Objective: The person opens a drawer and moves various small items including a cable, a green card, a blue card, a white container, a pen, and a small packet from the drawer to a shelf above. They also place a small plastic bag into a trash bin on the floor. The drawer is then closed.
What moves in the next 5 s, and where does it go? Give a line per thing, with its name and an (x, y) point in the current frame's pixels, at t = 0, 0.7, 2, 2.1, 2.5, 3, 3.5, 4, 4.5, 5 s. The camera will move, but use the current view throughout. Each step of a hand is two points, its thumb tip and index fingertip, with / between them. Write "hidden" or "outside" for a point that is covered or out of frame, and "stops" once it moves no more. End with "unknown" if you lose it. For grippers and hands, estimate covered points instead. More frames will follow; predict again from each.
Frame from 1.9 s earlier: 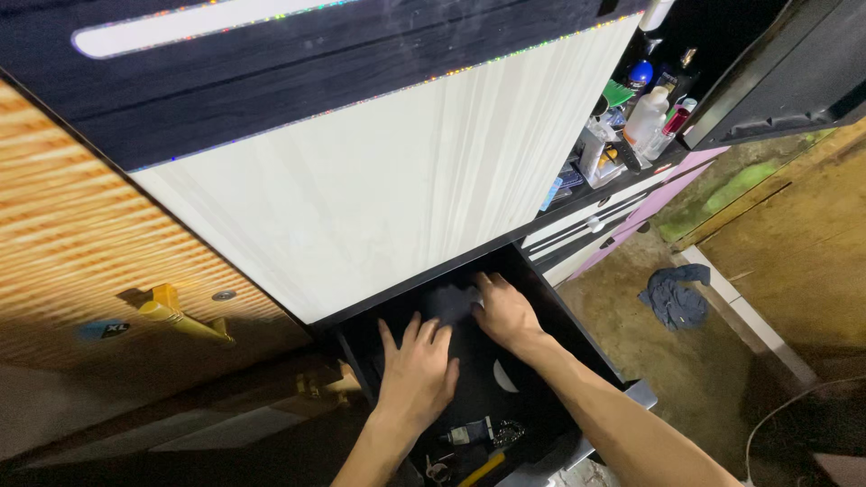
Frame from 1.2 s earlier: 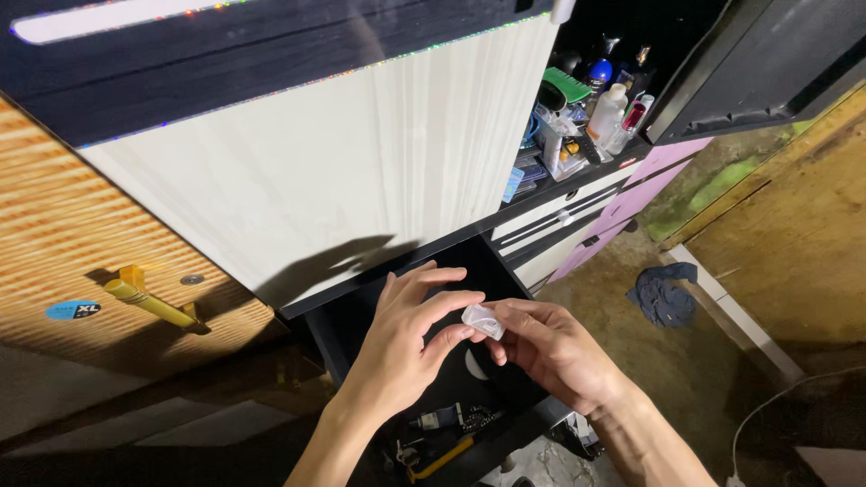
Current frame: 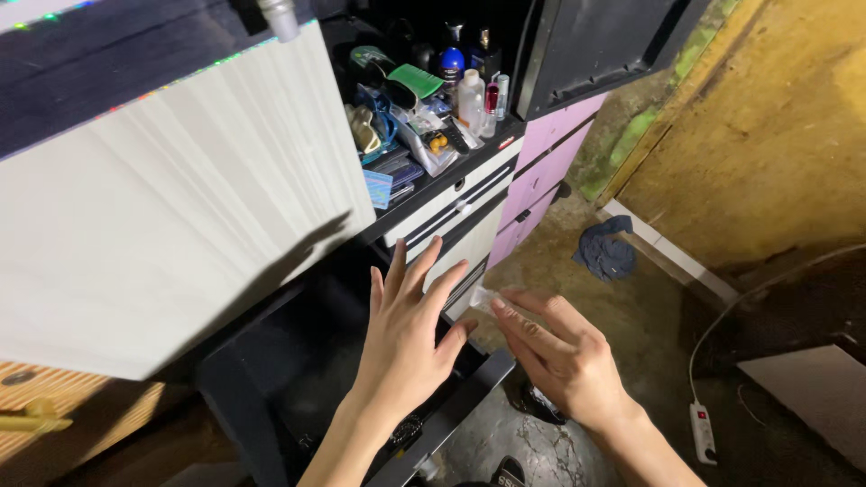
small clear plastic bag: (483, 299) (617, 340) hidden hidden hidden hidden hidden hidden hidden hidden
black folded face mask: hidden hidden hidden hidden hidden hidden (410, 388) (410, 388) (407, 383) (373, 398)
left hand: (465, 327)/(464, 263) (584, 390)/(572, 345) (566, 362)/(564, 332) (569, 369)/(566, 336) (581, 442)/(569, 393) (630, 486)/(608, 422) (583, 469)/(561, 403) (342, 443)/(335, 403) (337, 444)/(333, 402) (322, 415)/(300, 377)
right hand: (505, 333)/(497, 303) (619, 360)/(622, 343) (568, 378)/(582, 354) (573, 387)/(591, 358) (594, 443)/(610, 403) outside/(654, 429) outside/(590, 417) (421, 432)/(420, 400) (423, 425)/(428, 396) (396, 391)/(393, 380)

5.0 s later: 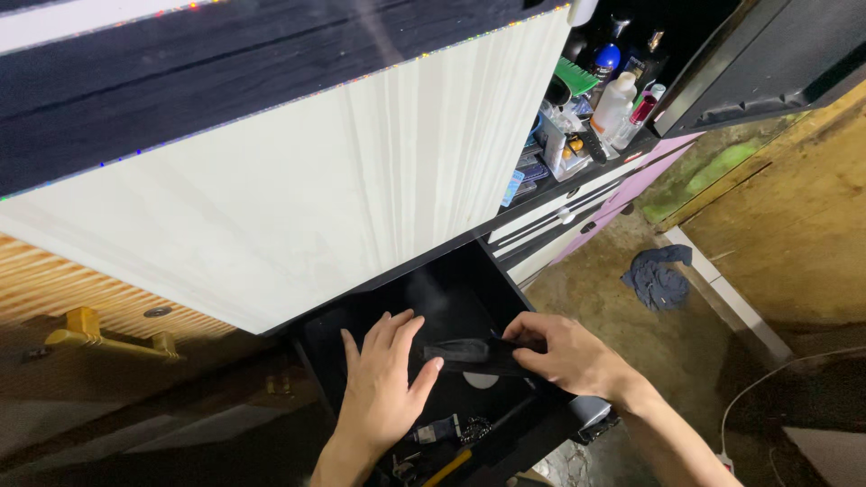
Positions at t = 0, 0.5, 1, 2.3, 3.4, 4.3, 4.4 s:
black folded face mask: (474, 356) (524, 354) (559, 309) (529, 175) hidden hidden hidden
white round disc: (480, 376) (480, 376) (480, 376) (480, 376) (480, 376) (495, 368) (506, 351)
left hand: (438, 361)/(417, 317) (492, 347)/(471, 354) (534, 295)/(515, 270) (524, 288)/(501, 243) (450, 393)/(436, 356) (470, 365)/(458, 336) (486, 343)/(470, 320)
right hand: (515, 354)/(506, 342) (586, 358)/(575, 333) (642, 325)/(626, 313) (580, 195)/(559, 163) (490, 388)/(477, 343) (506, 363)/(492, 349) (517, 341)/(508, 325)

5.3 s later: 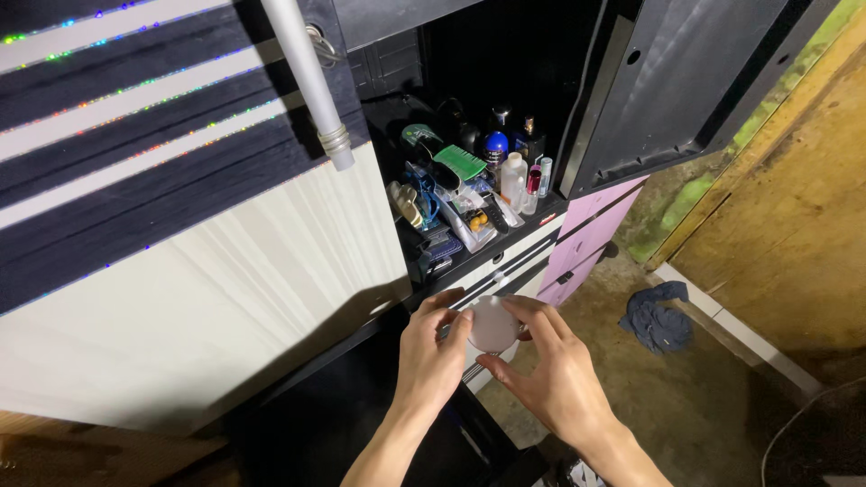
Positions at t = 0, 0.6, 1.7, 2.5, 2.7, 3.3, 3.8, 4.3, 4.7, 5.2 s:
white round disc: (491, 325) (435, 222) hidden (426, 181) (463, 151) (464, 155) (463, 161) stops
blue and white pen: (470, 441) (470, 441) (470, 441) (470, 441) (470, 441) (470, 441) (470, 441) (470, 441) (470, 441) (449, 419)
left hand: (467, 311)/(468, 306) (448, 330)/(437, 312) (440, 330)/(429, 312) (464, 313)/(455, 294) (483, 288)/(476, 254) (480, 211)/(441, 144) (478, 211)/(448, 155) (501, 227)/(483, 163) (441, 387)/(441, 370) (460, 443)/(469, 421)
right hand: (482, 364)/(506, 300) (440, 247)/(440, 206) (415, 257)/(394, 219) (443, 204)/(434, 167) (472, 170)/(468, 135) (470, 168)/(474, 141) (469, 168)/(473, 148) (488, 180)/(485, 152) (483, 350)/(475, 321) (455, 454)/(451, 435)

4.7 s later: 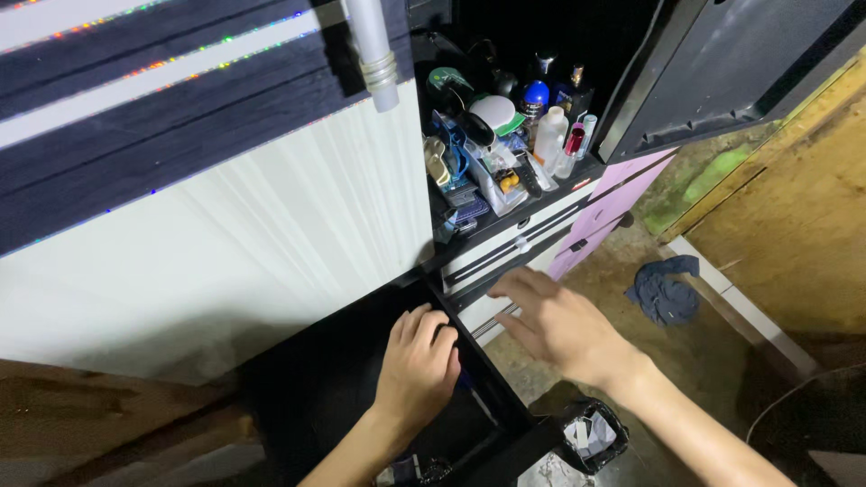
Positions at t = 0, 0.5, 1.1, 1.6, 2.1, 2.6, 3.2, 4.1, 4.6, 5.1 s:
blue and white pen: (476, 395) (456, 376) (430, 352) (510, 310) (517, 319) (503, 314) (444, 184) hidden hidden hidden
small dark blue tube: (399, 471) (399, 471) (399, 471) (399, 471) (399, 471) (399, 471) (399, 471) (399, 471) (399, 471) (399, 426)
left hand: (455, 355)/(455, 337) (464, 404)/(474, 383) (414, 374)/(412, 367) (502, 333)/(516, 323) (517, 330)/(508, 318) (494, 335)/(491, 307) (473, 316)/(468, 282) (399, 339)/(395, 308) (376, 447)/(376, 416) (392, 463)/(388, 455)
right hand: (504, 323)/(497, 291) (466, 424)/(463, 404) (520, 427)/(522, 405) (509, 380)/(511, 365) (545, 361)/(553, 327) (535, 344)/(539, 323) (460, 196)/(466, 198) (482, 238)/(496, 225) (416, 395)/(415, 369) (422, 429)/(421, 395)

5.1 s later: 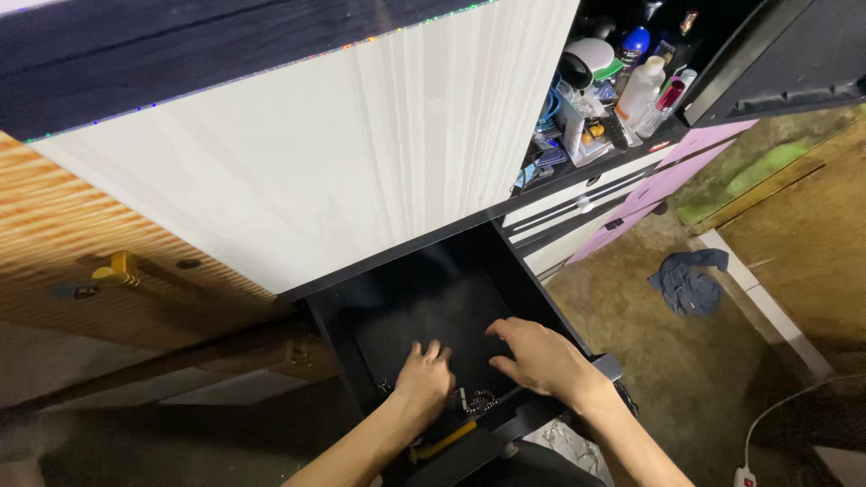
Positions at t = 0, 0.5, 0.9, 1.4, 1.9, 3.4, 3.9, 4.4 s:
small dark blue tube: (470, 354) (491, 299) (573, 282) (622, 312) (609, 262) (552, 106) (553, 112) (552, 115)
left hand: (443, 397)/(438, 390) (510, 313)/(511, 291) (577, 261)/(598, 261) (602, 330)/(592, 333) (618, 270)/(613, 270) (568, 209)/(573, 154) (563, 210)/(564, 156) (522, 251)/(525, 218)
right hand: (493, 362)/(491, 333) (568, 339)/(567, 318) (585, 326)/(578, 311) (654, 309)/(647, 293) (631, 305)/(634, 295) (574, 112)/(578, 105) (569, 111)/(574, 105) (601, 132)/(612, 121)

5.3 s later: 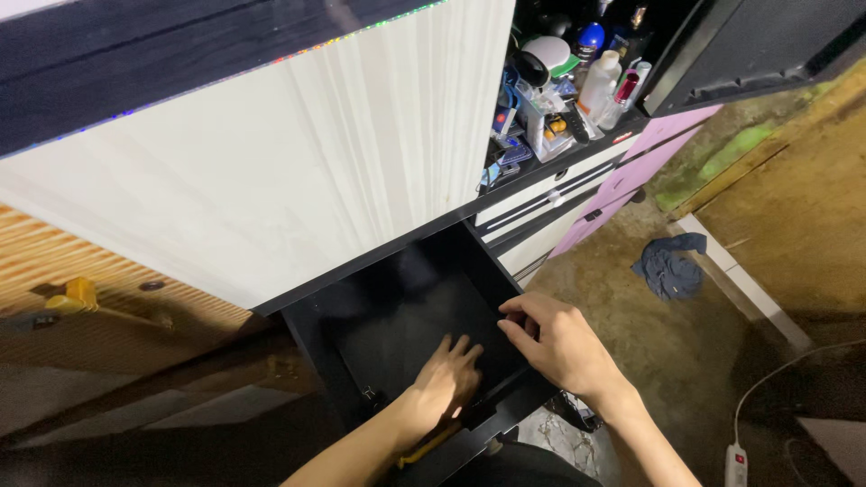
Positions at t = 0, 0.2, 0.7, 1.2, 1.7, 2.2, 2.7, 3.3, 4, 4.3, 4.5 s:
silver metal chain: hidden hidden (485, 354) (605, 284) (632, 286) (621, 260) (606, 252) (644, 145) (600, 82) (576, 87) hidden
left hand: (465, 398)/(470, 378) (456, 413)/(469, 390) (467, 361)/(462, 352) (586, 301)/(585, 292) (606, 296)/(595, 291) (599, 275)/(594, 264) (579, 267)/(578, 255) (580, 220)/(574, 198) (578, 176)/(569, 142) stops
right hand: (503, 328)/(504, 307) (524, 331)/(525, 311) (565, 339)/(565, 327) (603, 314)/(589, 289) (616, 299)/(607, 289) (613, 288)/(601, 268) (598, 274)/(588, 261) (625, 168)/(632, 152) (585, 106)/(586, 83) (562, 107)/(557, 86) (564, 105)/(568, 87)

